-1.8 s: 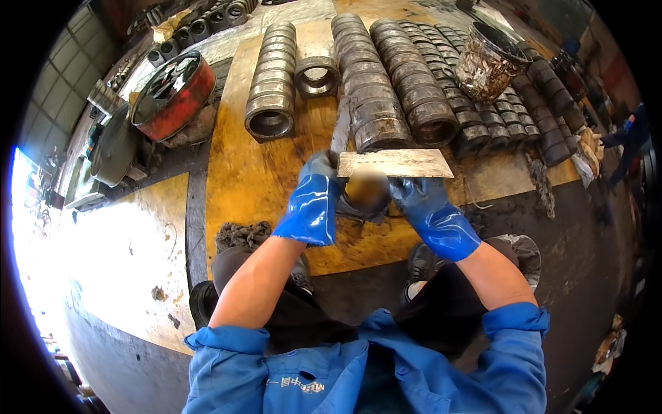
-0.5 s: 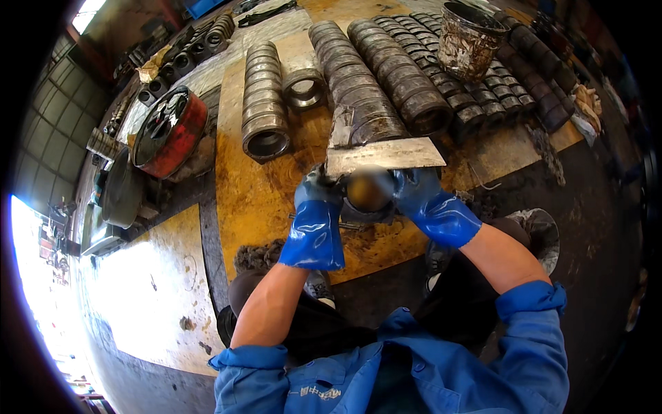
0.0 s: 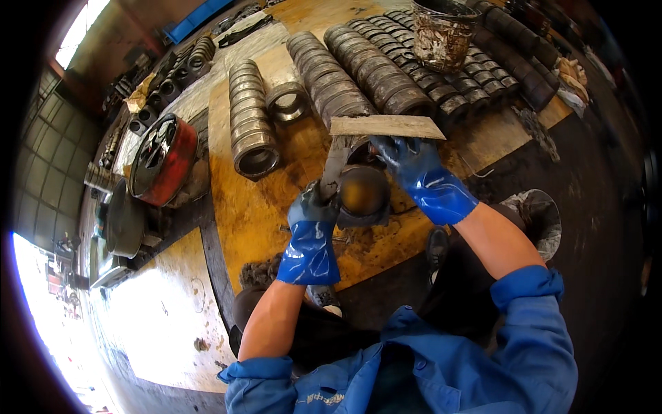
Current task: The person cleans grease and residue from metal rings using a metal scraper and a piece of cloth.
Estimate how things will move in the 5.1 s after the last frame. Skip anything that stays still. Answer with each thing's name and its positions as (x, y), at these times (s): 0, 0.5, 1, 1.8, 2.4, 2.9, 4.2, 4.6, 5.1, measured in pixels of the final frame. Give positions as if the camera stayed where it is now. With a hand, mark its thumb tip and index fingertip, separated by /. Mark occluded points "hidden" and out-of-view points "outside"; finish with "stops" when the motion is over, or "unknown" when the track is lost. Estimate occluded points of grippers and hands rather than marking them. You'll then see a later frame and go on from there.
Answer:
flat rectangular steel trowel: (387, 126) (381, 98) (424, 79) (410, 173) (389, 119) (399, 163) (398, 160) (394, 162) (385, 173)
narrow metal scraper with bolt T-handle: (332, 171) (254, 202) (122, 216) (107, 257) (241, 208) (324, 187) (326, 173) (325, 176) (340, 181)
left hand: (342, 192)/(323, 186) (268, 217)/(263, 218) (142, 226)/(142, 226) (124, 263)/(129, 258) (250, 234)/(248, 239) (307, 205)/(301, 192) (308, 189)/(300, 175) (306, 190)/(298, 178) (322, 200)/(313, 187)
right hand: (388, 151)/(378, 131) (393, 111)/(378, 99) (408, 97)/(413, 84) (415, 167)/(408, 174) (395, 137)/(391, 132) (405, 192)/(405, 181) (407, 193)/(398, 180) (402, 193)/(399, 183) (381, 205)/(378, 192)

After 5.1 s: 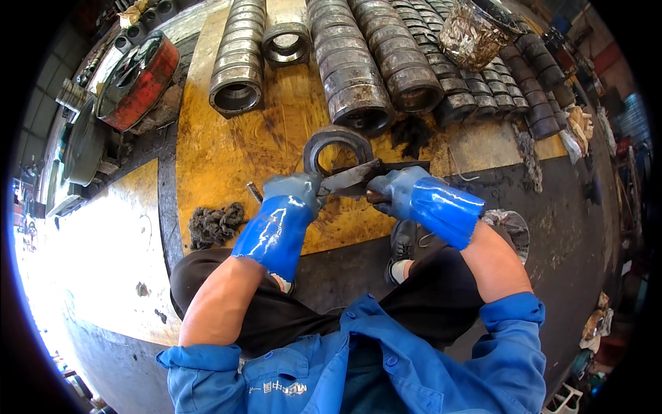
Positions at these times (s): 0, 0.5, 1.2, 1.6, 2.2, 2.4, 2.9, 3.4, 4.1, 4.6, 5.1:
flat rectangular steel trowel: (385, 173) (374, 195) (414, 146) (385, 181) (404, 179) (408, 183) (434, 170) (548, 180) (514, 322) hidden hidden
narrow metal scraper with bolt T-handle: (339, 181) (351, 190) (330, 159) (334, 164) (325, 181) (327, 182) (325, 188) (338, 193) (302, 175) (294, 170) (285, 168)
left hand: (322, 200)/(313, 187) (322, 208)/(313, 194) (332, 185)/(324, 176) (335, 199)/(329, 190) (318, 199)/(315, 187) (317, 198)/(316, 191) (316, 205)/(321, 194) (335, 206)/(326, 203) (308, 202)/(305, 191) (314, 186)/(310, 186) (306, 171)/(302, 170)
right hand: (380, 205)/(378, 192) (356, 225)/(351, 218) (412, 179)/(416, 164) (391, 199)/(383, 189) (406, 201)/(403, 192) (409, 204)/(408, 198) (436, 193)/(438, 187) (528, 202)/(534, 186) (520, 317)/(515, 316) (474, 353)/(474, 349) (508, 294)/(504, 292)

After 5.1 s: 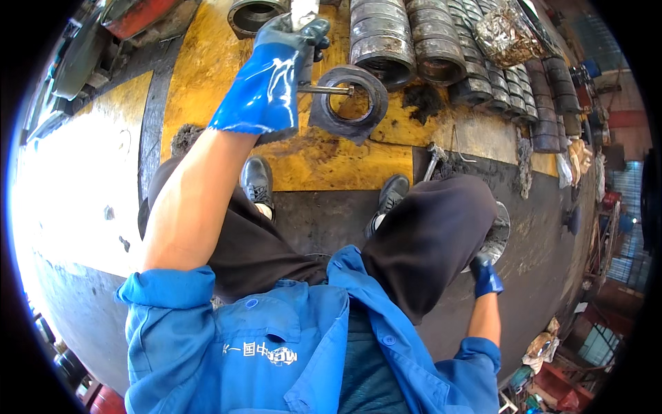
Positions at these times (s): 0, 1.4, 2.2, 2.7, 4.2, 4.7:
flat rectangular steel trowel: hidden (362, 140) (290, 155) (343, 169) (354, 176) (334, 198)
narrow metal scraper with bolt T-handle: (304, 14) hidden (216, 51) (237, 28) outside outside
left hand: (330, 25)/(323, 24) (261, 13)/(262, 18) (247, 5)/(249, 10) (254, 0)/(255, 5) (328, 13)/(328, 14) (358, 11)/(353, 14)
right hand: (475, 246)/(470, 241) (369, 145)/(372, 140) (296, 146)/(291, 152) (348, 159)/(344, 162) (363, 172)/(357, 173) (341, 194)/(334, 198)

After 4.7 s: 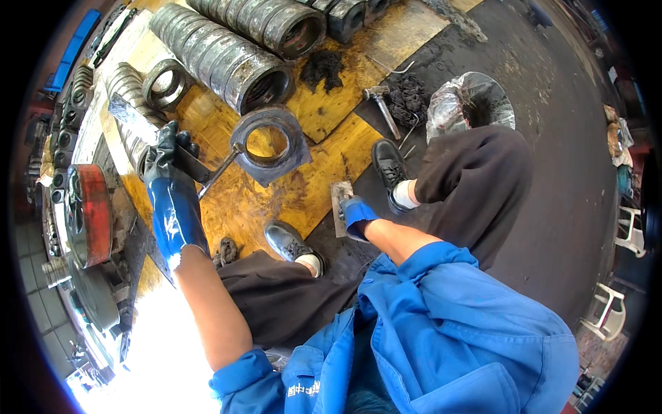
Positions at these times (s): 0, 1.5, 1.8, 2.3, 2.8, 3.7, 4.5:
flat rectangular steel trowel: (341, 208) (349, 156) (350, 155) (354, 136) (448, 40) (480, 16) (295, 5)
narrow metal scraper with bolt T-handle: (146, 130) (146, 127) (148, 125) (157, 112) (163, 98) (222, 103) (280, 108)
left hand: (172, 123)/(175, 124) (167, 129)/(171, 126) (172, 124)/(174, 123) (178, 118)/(180, 120) (188, 102)/(194, 107) (248, 115)/(248, 116) (295, 129)/(294, 131)
right hand: (343, 201)/(342, 208) (341, 149)/(349, 159) (342, 149)/(351, 155) (347, 133)/(353, 138) (447, 46)/(448, 49) (487, 21)/(481, 16) (305, 11)/(302, 6)

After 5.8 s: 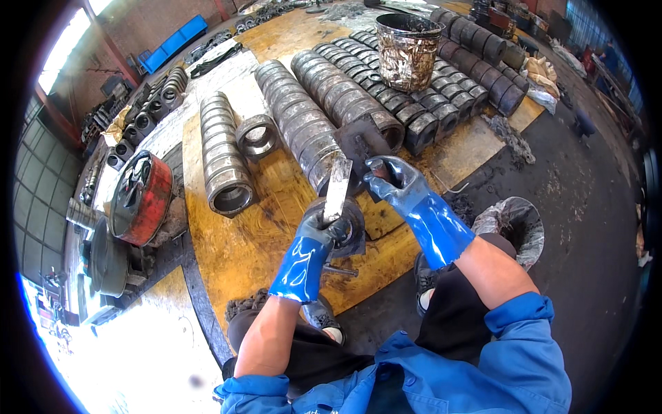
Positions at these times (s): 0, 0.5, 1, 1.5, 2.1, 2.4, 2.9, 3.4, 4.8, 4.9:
flat rectangular steel trowel: (367, 150) (369, 164) (377, 165) (378, 167) (379, 172) (379, 173) (376, 181) (379, 192) (383, 208) (384, 209)
narrow metal scraper with bolt T-handle: (335, 200) (322, 197) (319, 203) (319, 203) (320, 205) (320, 210) (331, 211) (340, 217) (353, 230) (354, 230)
left hand: (346, 221)/(344, 219) (330, 220)/(327, 220) (324, 224)/(320, 224) (322, 227)/(318, 227) (320, 229)/(314, 226) (320, 230)/(313, 228) (325, 234)/(317, 229) (332, 238)/(324, 235) (340, 252)/(334, 246) (340, 251)/(334, 246)
right hand: (370, 182)/(371, 165) (373, 199)/(369, 180) (385, 195)/(377, 186) (388, 196)/(377, 191) (389, 201)/(378, 191) (386, 203)/(378, 192) (380, 209)/(373, 199) (372, 223)/(369, 219) (396, 231)/(383, 221) (395, 231)/(383, 221)

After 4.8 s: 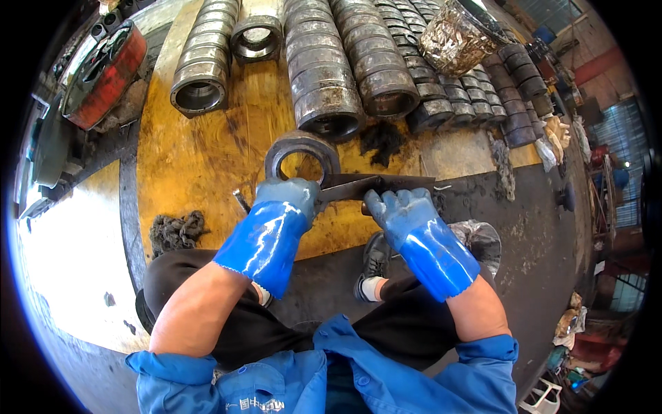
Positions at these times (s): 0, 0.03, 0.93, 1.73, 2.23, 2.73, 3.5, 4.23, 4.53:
flat rectangular steel trowel: (385, 183) (386, 184) (385, 193) (366, 204) (362, 205) (362, 178) (416, 142) (433, 132) (396, 159)
narrow metal scraper with bolt T-handle: (337, 191) (338, 192) (339, 200) (336, 204) (340, 197) (306, 139) (319, 159) (344, 195) (336, 181)
left hand: (313, 212)/(306, 201) (313, 211)/(306, 201) (309, 214)/(310, 205) (310, 216)/(315, 206) (318, 214)/(317, 200) (306, 172)/(301, 167) (310, 184)/(306, 174) (328, 217)/(321, 206) (326, 208)/(316, 199)
right hand: (387, 215)/(379, 198) (387, 215)/(379, 198) (375, 221)/(375, 209) (356, 231)/(352, 217) (348, 235)/(342, 223) (383, 202)/(381, 174) (431, 168)/(427, 148) (452, 146)/(440, 138) (405, 196)/(405, 181)

